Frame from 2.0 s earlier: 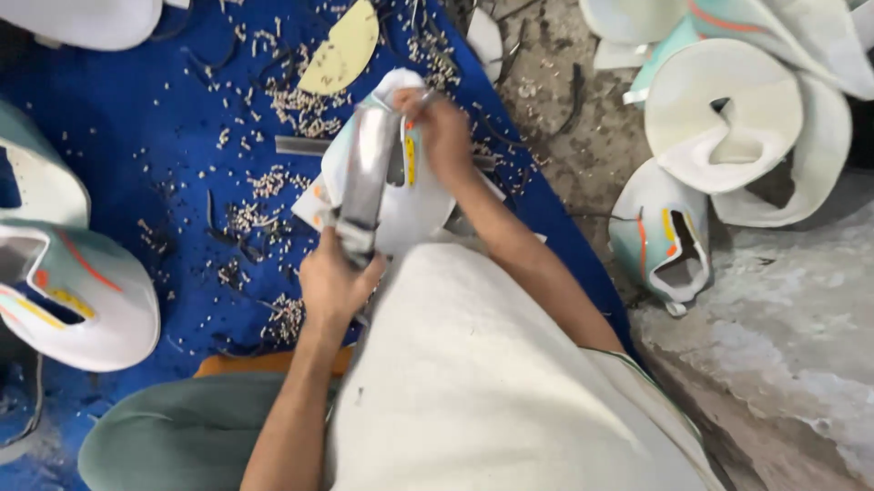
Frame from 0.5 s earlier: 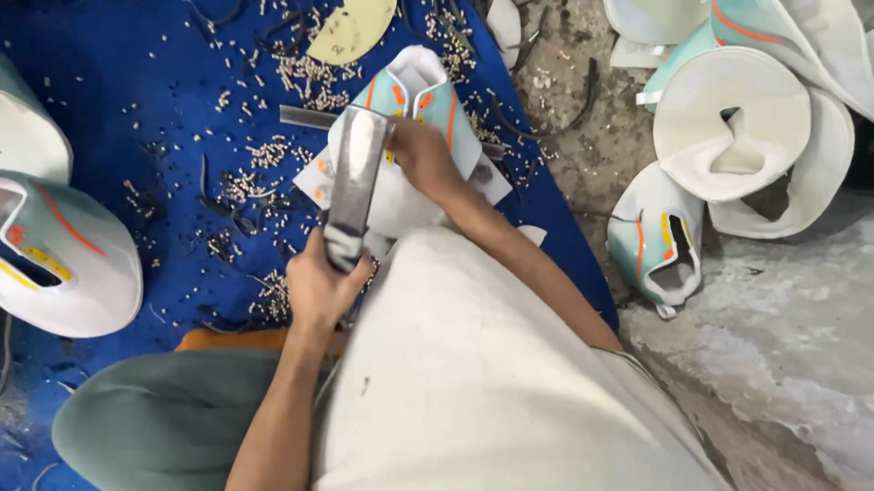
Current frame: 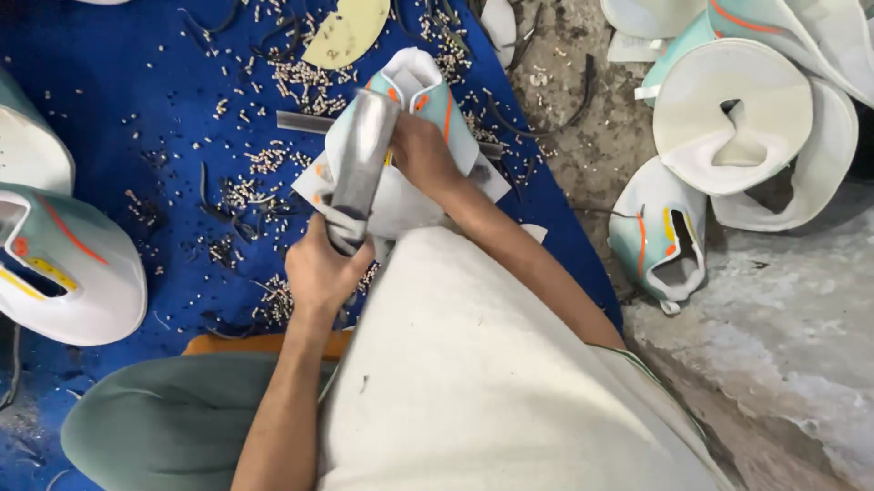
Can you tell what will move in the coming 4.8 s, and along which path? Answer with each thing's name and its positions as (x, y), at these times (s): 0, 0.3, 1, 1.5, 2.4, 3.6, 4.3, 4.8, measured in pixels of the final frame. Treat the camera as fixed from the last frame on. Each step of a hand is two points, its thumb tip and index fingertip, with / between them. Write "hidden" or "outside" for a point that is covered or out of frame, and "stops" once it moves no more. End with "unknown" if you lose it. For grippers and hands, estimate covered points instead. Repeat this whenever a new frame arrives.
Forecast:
flat metal striking bar with wrapped handle: (354, 198) (236, 271) (330, 212) (210, 366) (335, 318) (335, 318) (335, 318) (342, 274)
thin metal hole punch: (401, 99) (408, 84) (394, 93) (397, 64) (624, 153) (478, 175) (471, 141) (467, 123)
white and mint shoe upper: (403, 157) (403, 157) (403, 157) (403, 157) (393, 139) hidden hidden hidden
white and mint shoe upper: (731, 116) (731, 116) (731, 116) (731, 116) (731, 116) (433, 193) (416, 130) (410, 145)
left hand: (362, 237)/(330, 211) (353, 256)/(301, 238) (368, 238)/(331, 222) (359, 264)/(297, 231) (361, 146)/(322, 121) (374, 199)/(374, 175) (369, 201)/(393, 174) (363, 293)/(359, 255)
right hand: (384, 119)/(374, 110) (394, 85)/(390, 89) (388, 86)/(386, 77) (384, 69)/(386, 71) (617, 146)/(611, 133) (454, 198)/(455, 161) (463, 190)/(446, 152) (451, 133)/(460, 129)

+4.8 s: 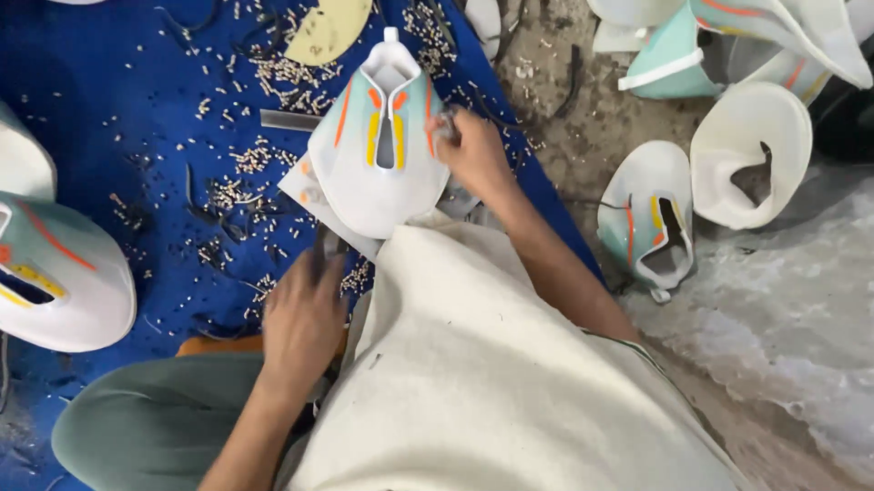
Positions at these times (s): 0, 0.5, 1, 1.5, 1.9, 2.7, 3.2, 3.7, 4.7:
flat metal striking bar with wrapped handle: (322, 280) (296, 310) (235, 370) (219, 297) (348, 222) (261, 208) (304, 192) (341, 197) (280, 242)
thin metal hole punch: (445, 127) (395, 133) (391, 170) (403, 116) (399, 130) (402, 88) (417, 69) (412, 77) (400, 95)
left hand: (346, 298)/(341, 261) (321, 352)/(278, 306) (334, 333)/(321, 301) (325, 328)/(270, 303) (366, 274)/(334, 249) (344, 272)/(299, 244) (349, 255)/(313, 233) (368, 242)/(334, 224) (370, 217)/(330, 195)
right hand: (430, 136)/(439, 133) (390, 134)/(384, 133) (387, 171)/(372, 154) (393, 117)/(388, 122) (398, 135)/(390, 125) (398, 77)/(393, 82) (412, 62)/(399, 70) (408, 73)/(395, 75) (390, 97)/(386, 85)

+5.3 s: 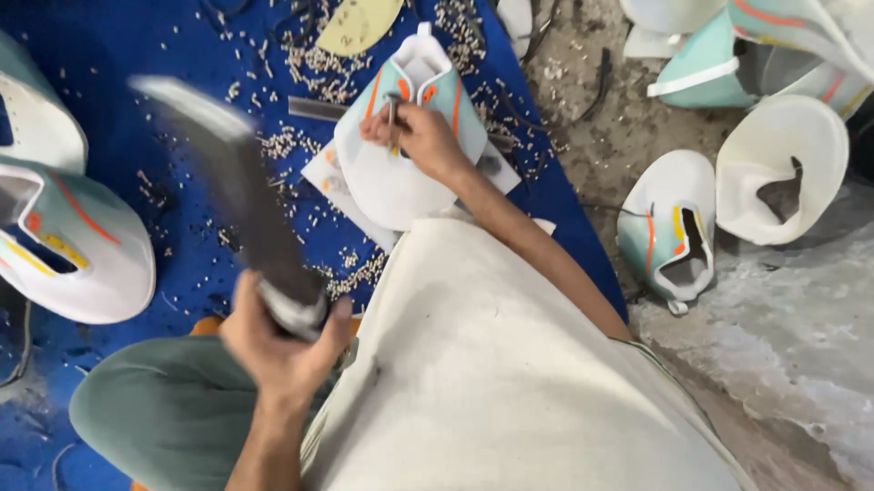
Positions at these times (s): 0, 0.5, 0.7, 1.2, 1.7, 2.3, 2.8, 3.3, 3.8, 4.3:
flat metal striking bar with wrapped handle: (257, 225) (342, 220) (236, 214) (316, 198) (334, 187) (311, 181) (330, 169) (340, 191) (331, 309) (331, 309)
thin metal hole punch: (392, 119) (405, 134) (401, 99) (417, 75) (415, 78) (424, 65) (433, 37) (424, 73) (573, 134) (776, 34)
white and mint shoe upper: (806, 30) (806, 30) (806, 30) (806, 30) (806, 30) (806, 30) (806, 30) (806, 30) (806, 30) outside
left hand: (345, 305)/(299, 285) (367, 265)/(338, 251) (349, 281)/(301, 261) (358, 260)/(323, 245) (363, 248)/(326, 229) (359, 246)/(319, 221) (366, 232)/(333, 215) (361, 238)/(330, 221) (335, 206)/(301, 180) (244, 82)/(226, 77)
right hand: (379, 125)/(377, 129) (392, 135)/(394, 134) (392, 97)/(391, 104) (406, 84)/(398, 83) (402, 77)/(395, 83) (415, 51)/(409, 57) (425, 35)/(414, 41) (409, 79)/(406, 67) (586, 127)/(572, 112) (761, 35)/(795, 19)

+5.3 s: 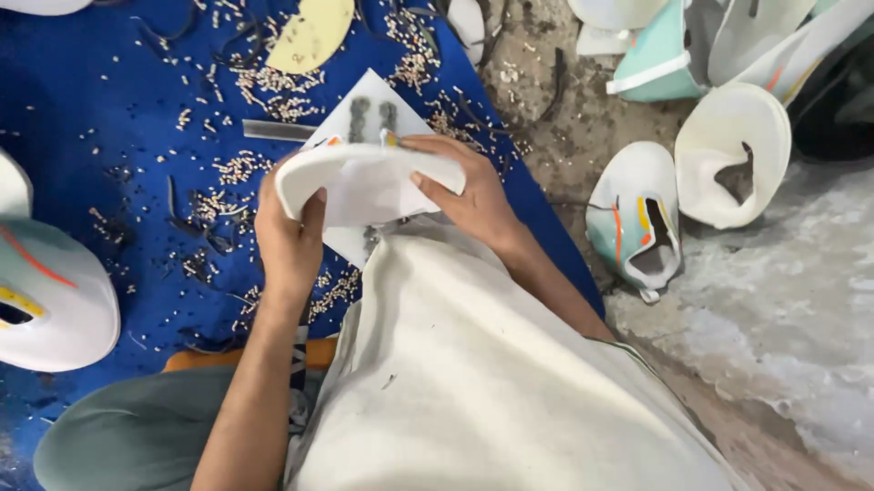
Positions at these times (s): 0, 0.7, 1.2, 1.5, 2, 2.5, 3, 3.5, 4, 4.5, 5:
flat metal striking bar with wrapped handle: (296, 357) (296, 357) (296, 357) (296, 357) (296, 357) (296, 357) (296, 357) (303, 300) (205, 266) (323, 222) (337, 226)
thin metal hole punch: hidden hidden hidden hidden hidden hidden (524, 154) (393, 139) (378, 136) (427, 75) (383, 148)
white and mint shoe upper: (369, 180) (372, 207) (347, 218) (367, 48) (374, 146) (353, 151) stops
left hand: (319, 204)/(314, 170) (417, 241)/(419, 203) (328, 208)/(302, 175) (318, 89)/(327, 59) (364, 226)/(388, 192) (341, 203)/(306, 165) (344, 241)/(298, 186) (332, 338)/(277, 302) (306, 341)/(212, 274) (356, 274)/(324, 252) (368, 273)/(329, 246)
right hand: (417, 178)/(413, 144) (414, 196)/(418, 170) (424, 207)/(408, 165) (427, 73)/(416, 28) (439, 202)/(418, 164) (480, 171)/(473, 142) (517, 142)/(508, 136) (385, 135)/(380, 132) (369, 145)/(362, 134) (411, 81)/(401, 86) (385, 145)/(372, 135)

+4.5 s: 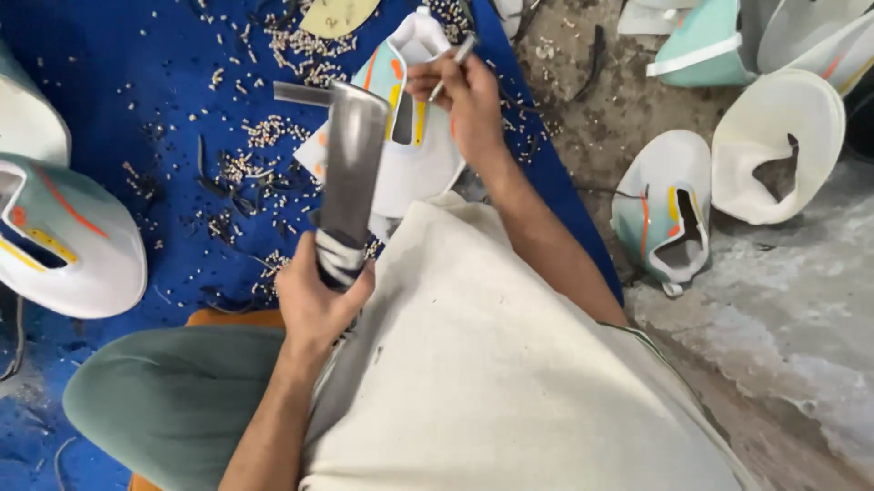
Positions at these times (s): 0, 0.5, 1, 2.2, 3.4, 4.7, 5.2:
flat metal striking bar with wrapped handle: (347, 205) (358, 210) (247, 322) (345, 194) (209, 324) (203, 243) (244, 165)
thin metal hole punch: (452, 68) (401, 139) (407, 87) (408, 77) (369, 96) (385, 73) (393, 45)
left hand: (369, 262)/(338, 237) (380, 261)/(343, 232) (365, 252)/(320, 215) (374, 234)/(339, 209) (314, 324)/(263, 296) (331, 263)/(282, 239) (341, 240)/(295, 206)
right hand: (435, 73)/(424, 77) (404, 135)/(391, 124) (394, 100)/(394, 98) (399, 79)/(395, 66) (359, 105)/(361, 113) (377, 61)/(375, 71) (385, 37)/(378, 46)

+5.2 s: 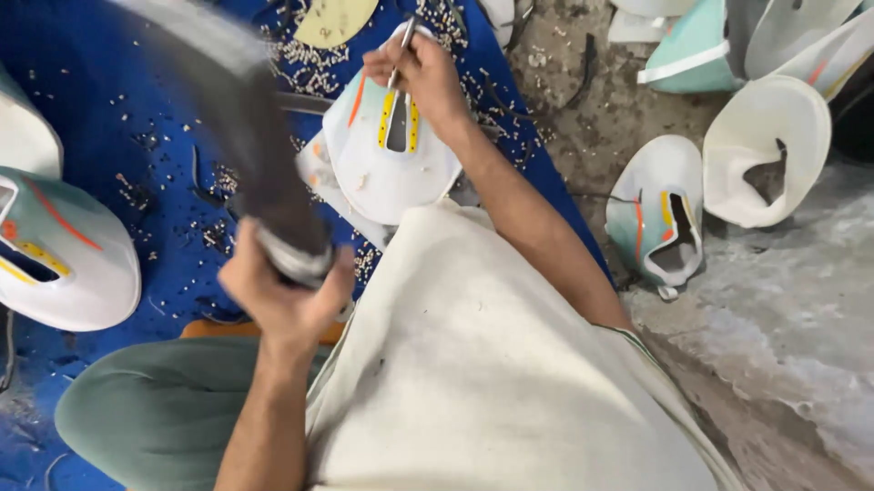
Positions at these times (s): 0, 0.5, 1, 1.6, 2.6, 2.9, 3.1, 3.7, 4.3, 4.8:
flat metal striking bar with wrapped handle: (259, 170) (305, 165) (322, 168) (317, 258) (328, 315) stops
thin metal hole punch: (402, 52) (412, 45) (409, 45) (497, 79) (581, 142) (423, 220) (496, 192) hidden hidden hidden
white and mint shoe upper: (698, 49) (698, 49) (698, 49) (698, 49) (640, 60) (318, 170) (397, 208) (434, 21) (408, 164) (412, 139)
left hand: (349, 243)/(304, 210) (355, 238)/(317, 217) (353, 233)/(319, 215) (326, 310)/(289, 301) (305, 168)/(298, 145) (298, 203)/(294, 190) (329, 228)/(329, 199) (370, 40)/(392, 1) (362, 217)/(393, 186) (385, 255)/(402, 215)
right hand: (394, 44)/(387, 53) (403, 40)/(398, 51) (400, 40)/(393, 52) (513, 66)/(497, 67) (572, 142)/(590, 125) (416, 232)/(411, 206) (449, 211)/(463, 148) (482, 42)/outside (472, 176)/(448, 142) (461, 201)/(452, 157)

